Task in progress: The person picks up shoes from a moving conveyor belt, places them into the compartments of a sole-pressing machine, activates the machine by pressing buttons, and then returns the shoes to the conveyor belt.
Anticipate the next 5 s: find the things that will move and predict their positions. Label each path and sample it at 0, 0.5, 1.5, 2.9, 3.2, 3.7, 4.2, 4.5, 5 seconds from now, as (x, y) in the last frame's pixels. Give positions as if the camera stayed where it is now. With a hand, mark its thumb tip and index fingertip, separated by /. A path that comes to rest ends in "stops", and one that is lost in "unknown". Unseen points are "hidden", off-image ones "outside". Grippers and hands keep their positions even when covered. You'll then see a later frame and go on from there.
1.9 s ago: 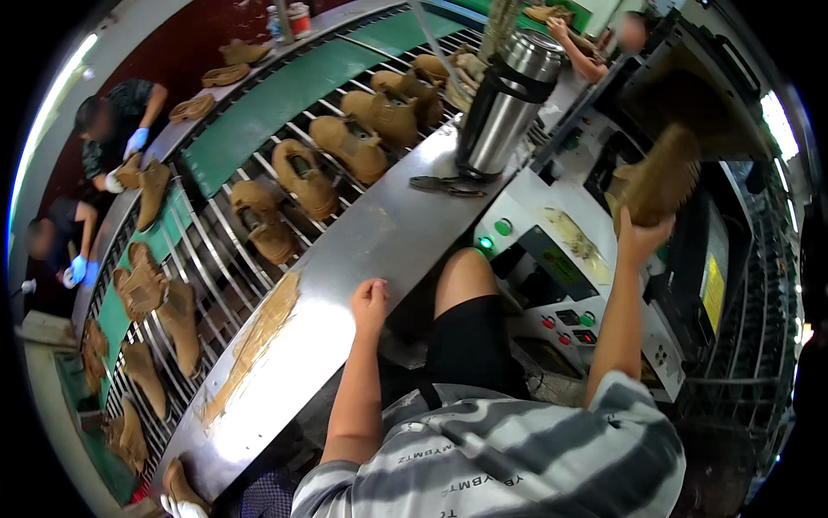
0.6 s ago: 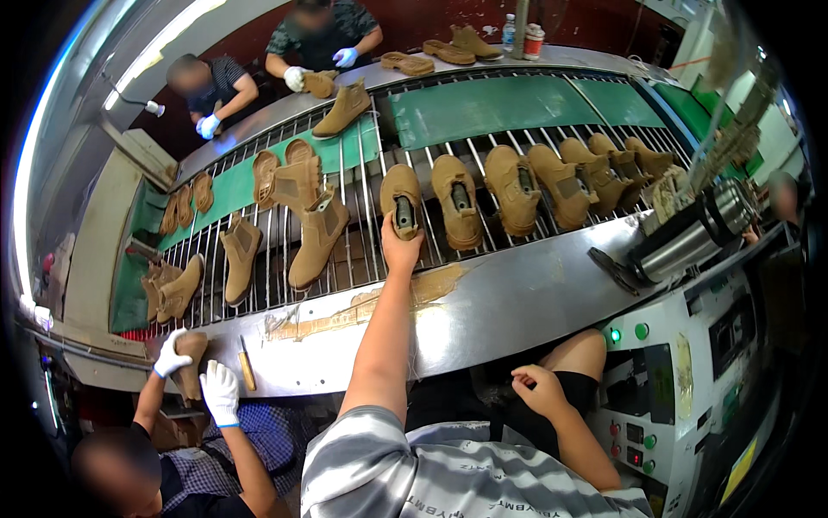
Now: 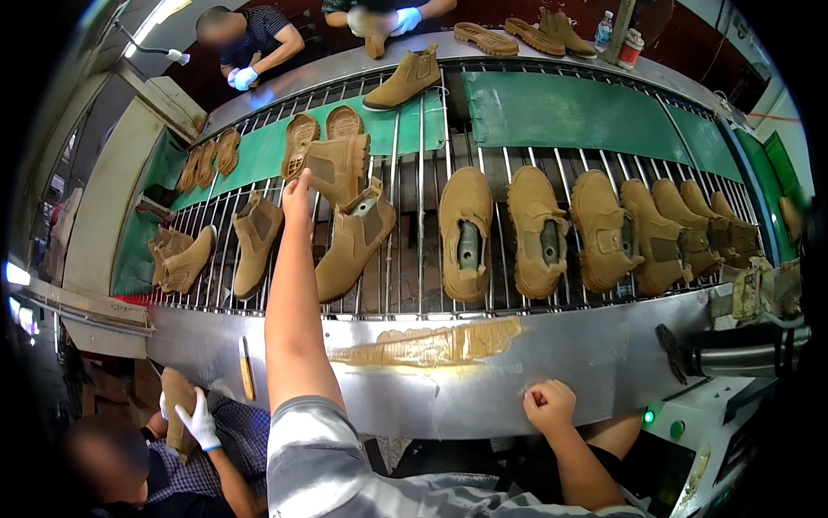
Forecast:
tan suede boot: (334, 168) (335, 173) (381, 145) outside outside outside (692, 510) hidden (746, 447)
left hand: (307, 170)/(304, 177) (302, 169)/(307, 167) (327, 115)/(337, 119) outside outside outside/(616, 502) (637, 498)/(655, 481) (596, 450)/(593, 452) (561, 395)/(557, 394)
right hand: (529, 395)/(533, 399) (525, 401)/(529, 404) (533, 383)/(536, 386) outside/(668, 501) outside/(686, 517) outside/(691, 514) outside/(719, 500) unknown

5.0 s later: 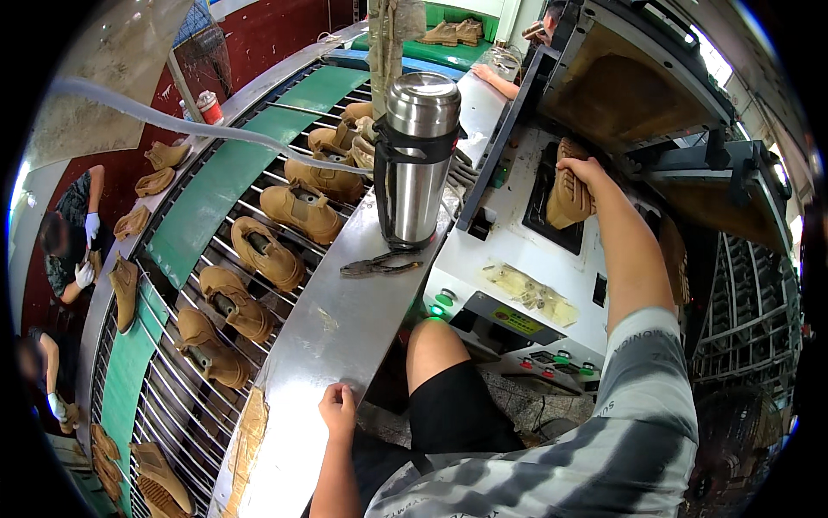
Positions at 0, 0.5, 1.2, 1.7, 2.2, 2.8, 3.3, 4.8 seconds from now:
tan suede boot: (673, 256) (673, 256) (673, 256) (674, 260) (695, 257) (560, 339) (190, 413) (201, 361)
left hand: (346, 387)/(346, 389) (346, 384)/(347, 386) (399, 327)/(392, 320) (387, 359)/(391, 351) (341, 401)/(344, 396) (429, 489)/(425, 423) (191, 435)/(184, 426) (183, 496)/(171, 492)
right hand: (562, 164)/(587, 165) (550, 199)/(566, 178) (625, 280)/(633, 268) (671, 265)/(683, 252) (673, 282)/(700, 283) (556, 406)/(545, 369) (427, 425)/(419, 408) (429, 400)/(430, 400)

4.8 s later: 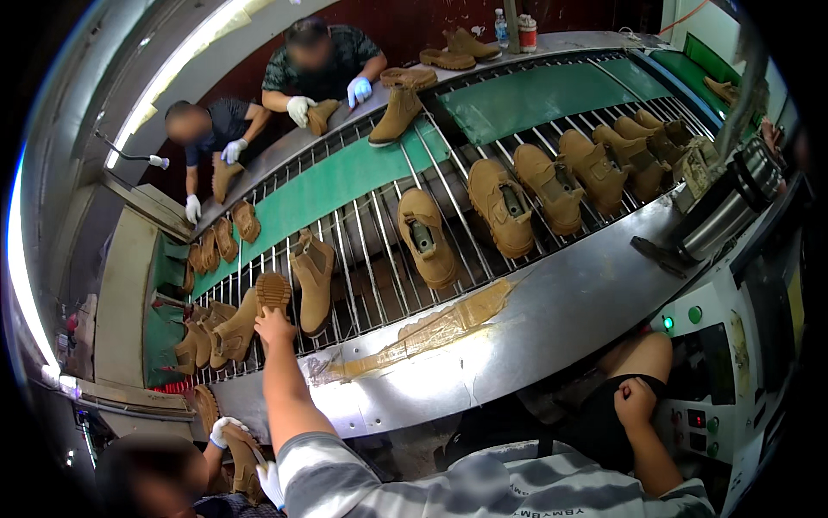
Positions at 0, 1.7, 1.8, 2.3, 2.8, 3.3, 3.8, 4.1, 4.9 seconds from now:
left hand: (288, 326)/(277, 314) (562, 328)/(565, 327) (558, 327)/(560, 326) (553, 326)/(555, 324) (556, 326)/(558, 323) (565, 333)/(568, 329) (570, 325)/(571, 324) (609, 337)/(608, 337) (690, 431)/(687, 433)

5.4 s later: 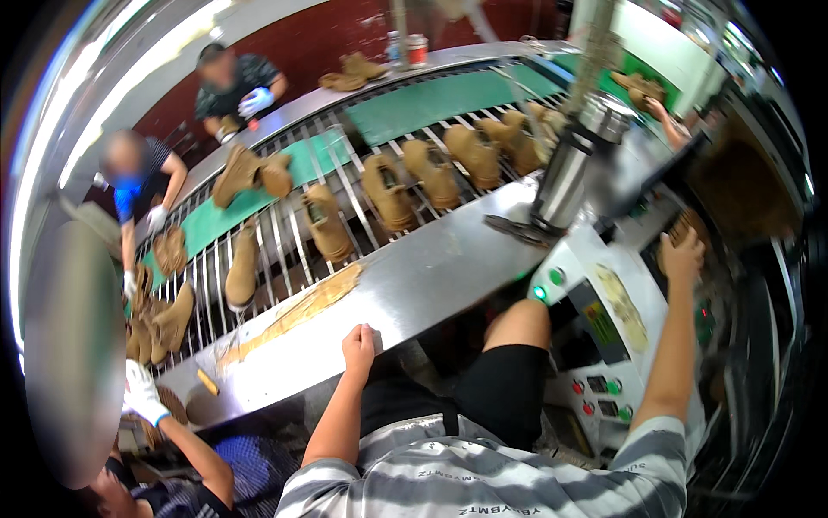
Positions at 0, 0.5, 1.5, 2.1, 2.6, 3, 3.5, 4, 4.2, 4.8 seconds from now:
tan suede boot: (682, 240) (692, 247) (293, 292) (289, 233) (305, 233) stops
tan suede boot: (274, 175) (274, 175) (274, 175) (274, 175) (269, 167) (277, 167) (272, 182) (441, 359) (476, 389) (500, 381)
left hand: (373, 327)/(379, 335) (390, 331)/(386, 342) (276, 328)/(280, 309) (301, 249)/(278, 245) (294, 163)/(274, 173) (302, 173)/(270, 180) (259, 200)/(268, 196) (345, 374)/(395, 353) (404, 370)/(419, 340) (436, 350)/(434, 356)
right hand: (665, 237)/(692, 229) (698, 232)/(725, 228) (472, 319)/(481, 303) (496, 341)/(496, 337) (492, 335)/(491, 336) (501, 340)/(504, 340) (495, 340)/(500, 344) (494, 305)/(470, 306) (548, 355)/(530, 357) (532, 406)/(492, 382)

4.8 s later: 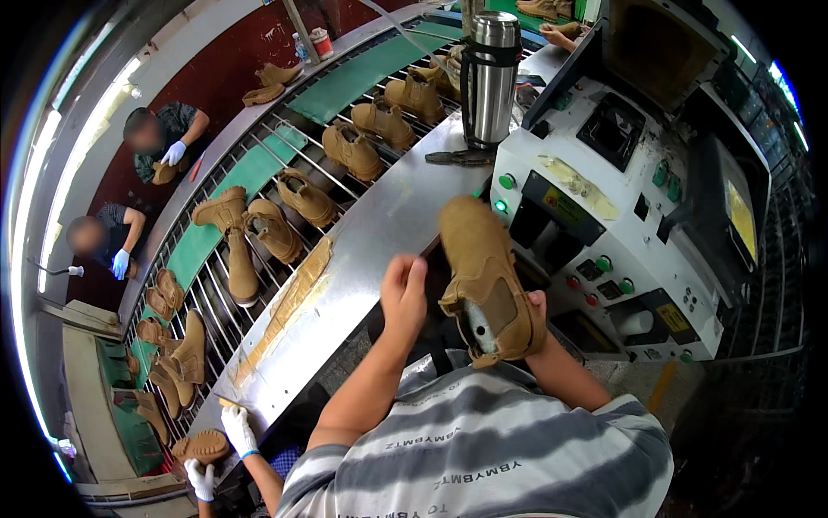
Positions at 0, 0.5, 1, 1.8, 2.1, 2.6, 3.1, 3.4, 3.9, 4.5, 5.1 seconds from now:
tan suede boot: (489, 278) (500, 250) (504, 248) (471, 177) (514, 199) (621, 126) (619, 124) (621, 119) stops
left hand: (417, 263)/(418, 272) (444, 305)/(454, 300) (463, 293)/(469, 281) (433, 212)/(445, 209) (482, 236)/(492, 225) (422, 244)/(425, 256) (372, 276)/(372, 287) stops
right hand: (529, 294)/(483, 283) (545, 294)/(525, 231) (539, 304)/(540, 229) (493, 204)/(505, 154) (541, 231)/(549, 176) (640, 136)/(657, 118) (614, 105)/(629, 112) (609, 109)/(627, 117) (604, 116)/(626, 117) (600, 129)/(621, 120) (599, 125)/(619, 120)

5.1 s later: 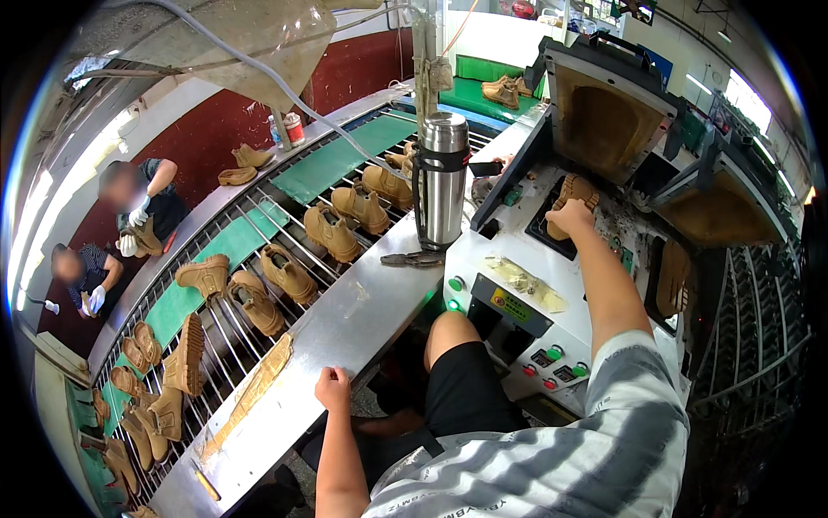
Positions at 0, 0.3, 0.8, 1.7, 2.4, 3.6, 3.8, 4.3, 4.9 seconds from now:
tan suede boot: (671, 277) (671, 277) (673, 269) (664, 317) (230, 349) (241, 317) stops
tan suede boot: (204, 276) (204, 276) (204, 276) (204, 276) (204, 276) (226, 265) (219, 276) (240, 248) (407, 373)
left hand: (335, 369)/(334, 375) (347, 361)/(341, 359) (444, 296)/(448, 295) (408, 380)/(407, 365) (222, 361)/(216, 355) (251, 276)/(255, 276) (249, 292)/(250, 296) (211, 225)/(209, 237) (403, 398)/(382, 405)
right hand: (549, 217)/(570, 209) (560, 226)/(575, 209) (661, 282)/(683, 273) (629, 317)/(638, 314) (355, 380)/(353, 370) (329, 324)/(332, 319) (325, 325)/(329, 321) (317, 325)/(322, 320) (428, 343)/(384, 344)

